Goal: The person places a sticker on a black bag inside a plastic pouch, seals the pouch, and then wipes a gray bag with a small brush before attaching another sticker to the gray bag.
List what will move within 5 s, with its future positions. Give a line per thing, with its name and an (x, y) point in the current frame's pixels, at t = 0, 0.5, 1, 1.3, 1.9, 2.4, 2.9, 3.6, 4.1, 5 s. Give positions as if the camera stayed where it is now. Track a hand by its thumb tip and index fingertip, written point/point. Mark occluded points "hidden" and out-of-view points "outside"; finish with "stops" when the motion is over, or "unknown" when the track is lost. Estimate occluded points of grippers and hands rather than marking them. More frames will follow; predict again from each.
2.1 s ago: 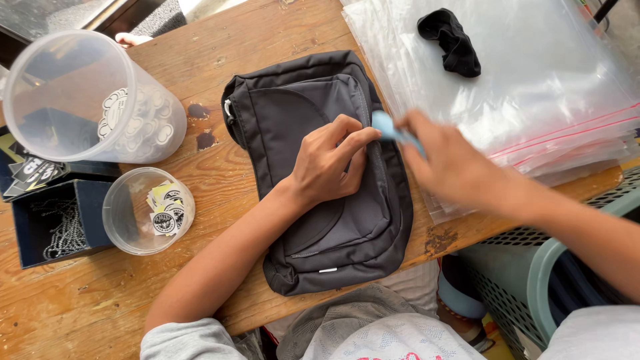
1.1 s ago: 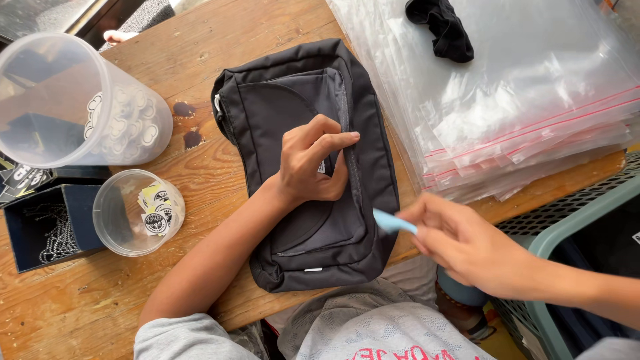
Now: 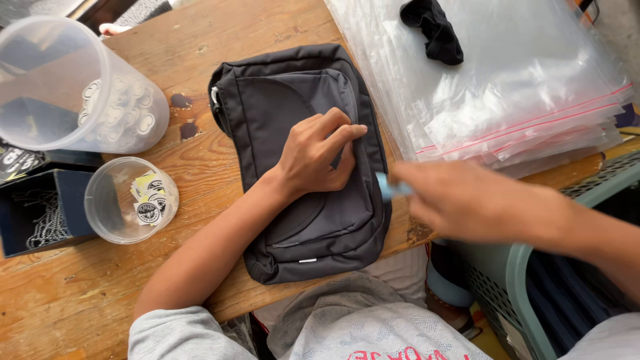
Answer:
dark gray zippered bag: (304, 165) (310, 167) (308, 174) (302, 165) (294, 168) (302, 163) (274, 113) (303, 152) stops
small light blue brush: (400, 189) (412, 169) (355, 93) (286, 69) (360, 205) (453, 103) outside (274, 158) (228, 7) (234, 31)
left hand: (344, 139)/(362, 131) (354, 149)/(372, 142) (306, 172)/(310, 144) (280, 177)/(283, 144) (277, 179)/(280, 147) (217, 206)/(269, 173) (221, 135)/(222, 110) (239, 149)/(231, 150) stops
right hand: (413, 201)/(397, 194) (406, 176)/(395, 171) (368, 99)/(353, 85) (297, 75)/(278, 61) (386, 194)/(368, 195) (387, 106)/(407, 97) (339, 28)/(362, 5) (276, 151)/(277, 143) (240, 30)/(236, 25) (238, 36)/(230, 28)

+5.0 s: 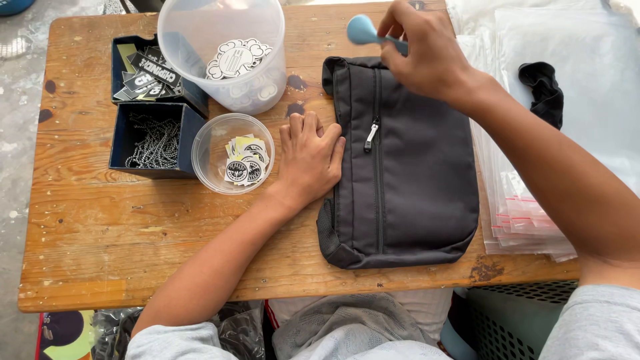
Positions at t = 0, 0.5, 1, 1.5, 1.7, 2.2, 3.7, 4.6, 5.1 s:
small light blue brush: (385, 39) (378, 95) (409, 200) (471, 120) (419, 134) (420, 74) (494, 109) (423, 101) (388, 108)
left hand: (342, 140)/(331, 141) (341, 139)/(330, 141) (342, 142)/(330, 147) (343, 145)/(327, 143) (353, 153)/(342, 128) (378, 191)/(385, 145) (374, 182)/(383, 139) (341, 152)/(351, 134) (339, 153)/(341, 133)
right hand: (385, 45)/(383, 36) (381, 105)/(376, 94) (418, 218)/(408, 214) (468, 136)/(467, 125) (429, 137)/(421, 129) (426, 81)/(417, 77) (500, 116)/(500, 108) (421, 117)/(416, 105) (390, 120)/(388, 115)

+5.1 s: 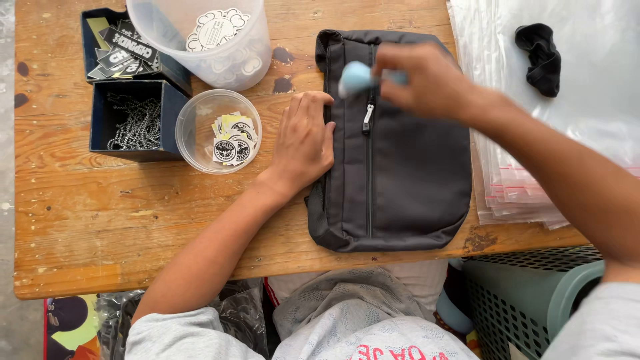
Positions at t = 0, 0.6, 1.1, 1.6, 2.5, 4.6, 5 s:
dark gray zippered bag: (392, 140) (392, 140) (362, 108) (394, 139) (374, 147) stops
small light blue brush: (378, 77) (433, 53) (515, 17) (458, 54) (570, 104) hidden hidden
silver ball chain: hidden hidden hidden hidden hidden outside (167, 5)
left hand: (330, 127)/(331, 106) (312, 128)/(317, 130) (269, 157)/(248, 145) (385, 170)/(405, 130) (391, 172)/(405, 145) (167, 160)/(146, 126) (167, 158)/(148, 126)
right hand: (381, 90)/(378, 85) (330, 127)/(341, 113) (451, 48)/(503, 50) (439, 89)/(437, 90) (553, 128)/(601, 114) outside (227, 28)/(236, 36)

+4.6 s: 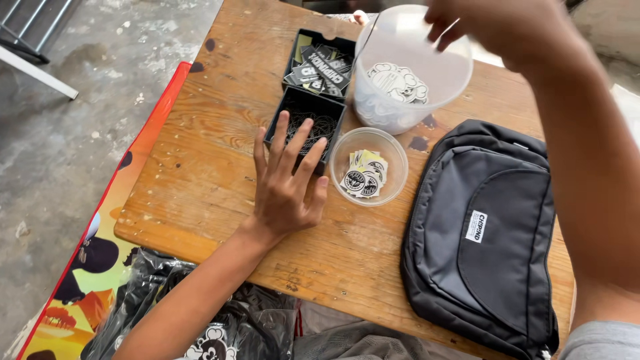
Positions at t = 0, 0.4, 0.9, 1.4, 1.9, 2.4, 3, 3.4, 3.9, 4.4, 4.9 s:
skull and crossbones tag: hidden hidden (386, 78) (391, 79) (397, 73) (486, 65) (560, 245) (524, 241) (521, 277) (526, 270) (530, 274)
silver ball chain: (367, 38) (364, 48) (380, 57) (394, 55) (413, 54) (439, 52) outside outside (558, 256) (545, 260) (542, 266)
left hand: (324, 175)/(324, 142) (323, 174)/(325, 143) (323, 173)/(324, 145) (324, 173)/(324, 146) (322, 173)/(324, 148) (339, 198)/(339, 177) (558, 254)/(544, 243) (533, 256)/(532, 251) (523, 276)/(508, 258) (535, 254)/(543, 235) (541, 258)/(552, 239)
right hand: (421, 20)/(416, 40) (402, 84)/(404, 92) (398, 67)/(392, 74) (431, 57)/(419, 60) (431, 46)/(419, 47) (516, 49)/(529, 52) outside outside (556, 265)/(548, 267) (556, 266)/(549, 255) (548, 271)/(541, 259)

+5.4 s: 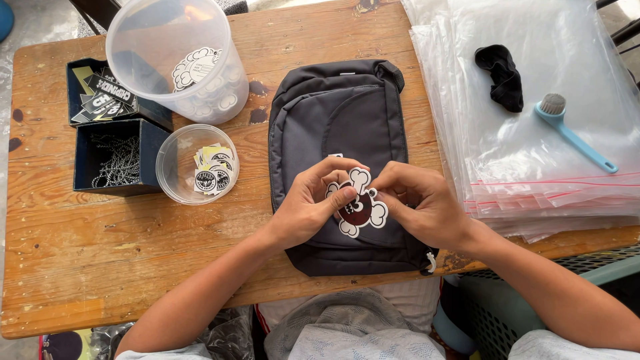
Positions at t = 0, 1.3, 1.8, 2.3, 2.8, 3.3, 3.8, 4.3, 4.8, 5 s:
skull and crossbones tag: (357, 204) (351, 198) (349, 200) (351, 210) (361, 222) (380, 228) (388, 216) (389, 223) (361, 213) (361, 213)
silver ball chain: (372, 190) (368, 187) (367, 192) (386, 202) (407, 221) (409, 224) (427, 221) (433, 224) (439, 233) (437, 232)
left hand: (356, 187)/(363, 164) (352, 183)/(359, 160) (351, 188)/(357, 166) (362, 193)/(374, 172) (376, 209)/(397, 198) (396, 242)/(425, 210) (420, 218)/(429, 212) (427, 226)/(429, 223) (435, 233)/(440, 236) (427, 230)/(440, 232)
right hand: (373, 192)/(362, 190) (377, 189)/(362, 181) (377, 190)/(360, 187) (399, 188)/(396, 191) (433, 212)/(430, 215) (426, 224)/(423, 223) (432, 222)/(428, 216) (438, 226)/(436, 219) (421, 264)/(435, 256) (427, 251)/(436, 247)

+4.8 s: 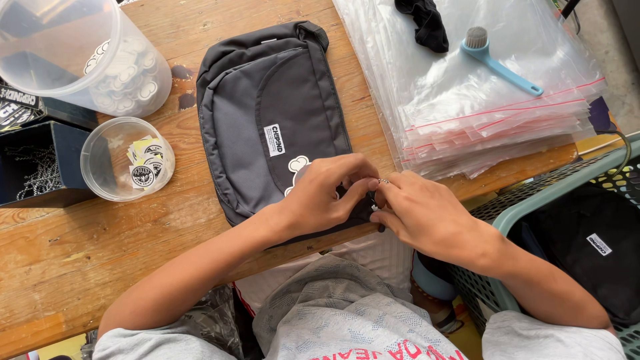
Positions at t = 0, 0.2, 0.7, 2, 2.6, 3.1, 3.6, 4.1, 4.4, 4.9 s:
silver ball chain: (382, 181) (380, 180) (374, 181) (374, 188) (373, 186) (374, 185) (361, 186) (372, 183) stops
left hand: (373, 180)/(377, 182) (367, 180)/(378, 178) (362, 180)/(366, 182) (360, 191)/(357, 193) (363, 192)/(364, 188) (363, 191)/(363, 192) (367, 188)/(371, 183) (363, 188)/(371, 182) (360, 187)/(369, 181) (366, 174)/(364, 171)
right hand: (374, 217)/(387, 206) (376, 202)/(384, 196) (385, 181)/(390, 184) (380, 186)/(385, 188) (379, 185)/(386, 189) (379, 185)/(385, 189) (377, 185)/(379, 186) (385, 180)/(384, 173) (380, 192)/(377, 186) (375, 198)/(387, 200)

